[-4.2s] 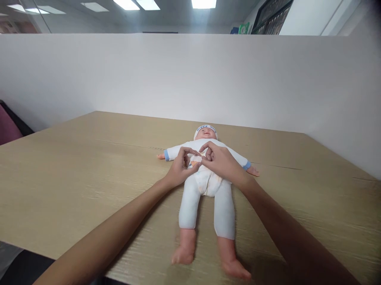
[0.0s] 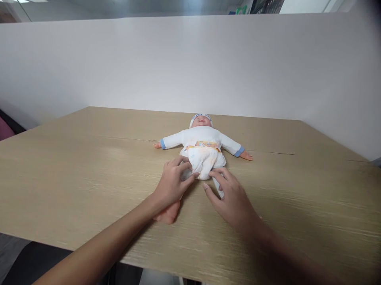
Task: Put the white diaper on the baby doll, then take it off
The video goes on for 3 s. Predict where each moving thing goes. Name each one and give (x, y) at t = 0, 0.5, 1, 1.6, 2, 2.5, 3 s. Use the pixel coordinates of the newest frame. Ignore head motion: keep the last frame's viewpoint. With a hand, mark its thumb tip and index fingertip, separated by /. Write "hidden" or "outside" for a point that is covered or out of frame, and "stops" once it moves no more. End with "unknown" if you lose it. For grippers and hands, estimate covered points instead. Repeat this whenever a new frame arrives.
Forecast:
left hand: (198, 174)/(194, 175) (199, 172)/(190, 173) (198, 171)/(190, 169) (199, 170)/(194, 172) (200, 168)/(197, 171) (193, 159)/(190, 171) (194, 160)/(188, 167)
right hand: (206, 184)/(206, 178) (208, 180)/(213, 174) (210, 175)/(215, 177) (211, 177)/(213, 176) (209, 175)/(211, 176) (212, 174)/(213, 175) (213, 175)/(214, 174)

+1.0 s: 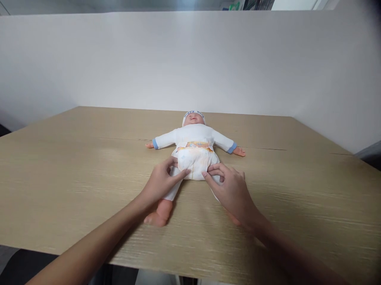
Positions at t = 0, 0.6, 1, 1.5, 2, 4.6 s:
baby doll in white outfit: (194, 154) (194, 154) (194, 154) (194, 154) (194, 154) outside
white diaper with orange trim: (195, 161) (194, 162) (194, 161) (195, 161) (195, 161) outside
left hand: (190, 170)/(183, 168) (191, 169)/(187, 171) (191, 166)/(190, 170) (184, 158)/(182, 170) (185, 159)/(180, 166) outside
right hand: (203, 173)/(208, 175) (203, 175)/(205, 174) (202, 173)/(204, 174) (204, 172)/(206, 173) (206, 173)/(207, 172) outside

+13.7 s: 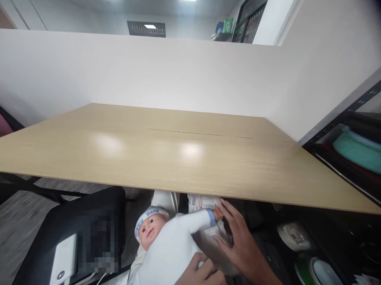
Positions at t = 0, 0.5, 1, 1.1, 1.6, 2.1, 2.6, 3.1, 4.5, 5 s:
baby doll in white outfit: (179, 268) (174, 263) (192, 254) (200, 246) (196, 198) (192, 165) (192, 142) (192, 139) (190, 135) (190, 135)
white diaper with orange trim: (207, 226) (207, 226) (207, 226) (207, 226) (207, 226) (207, 226) (207, 226) (207, 226) (207, 226) (198, 218)
right hand: (218, 232)/(219, 205) (190, 232)/(184, 227) (237, 229)/(223, 215) (241, 207)/(232, 196) (223, 176)/(222, 170) (211, 153)/(210, 150) (206, 135)/(207, 133) (211, 136)/(209, 130) unknown

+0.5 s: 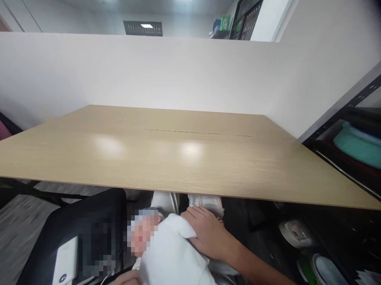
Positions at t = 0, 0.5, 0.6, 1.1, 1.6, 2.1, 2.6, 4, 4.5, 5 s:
baby doll in white outfit: (176, 265) (193, 257) (201, 248) (197, 199) (192, 165) (192, 142) (191, 139) (189, 135) stops
white diaper with orange trim: (206, 207) (206, 207) (206, 207) (206, 207) (206, 207) (206, 207) (206, 207) (206, 207) (198, 209) (189, 211)
right hand: (191, 233)/(185, 229) (239, 231)/(224, 217) (242, 208)/(232, 197) (223, 175)/(222, 170) (211, 153)/(210, 150) (206, 135)/(206, 133) (210, 136)/(209, 130) unknown

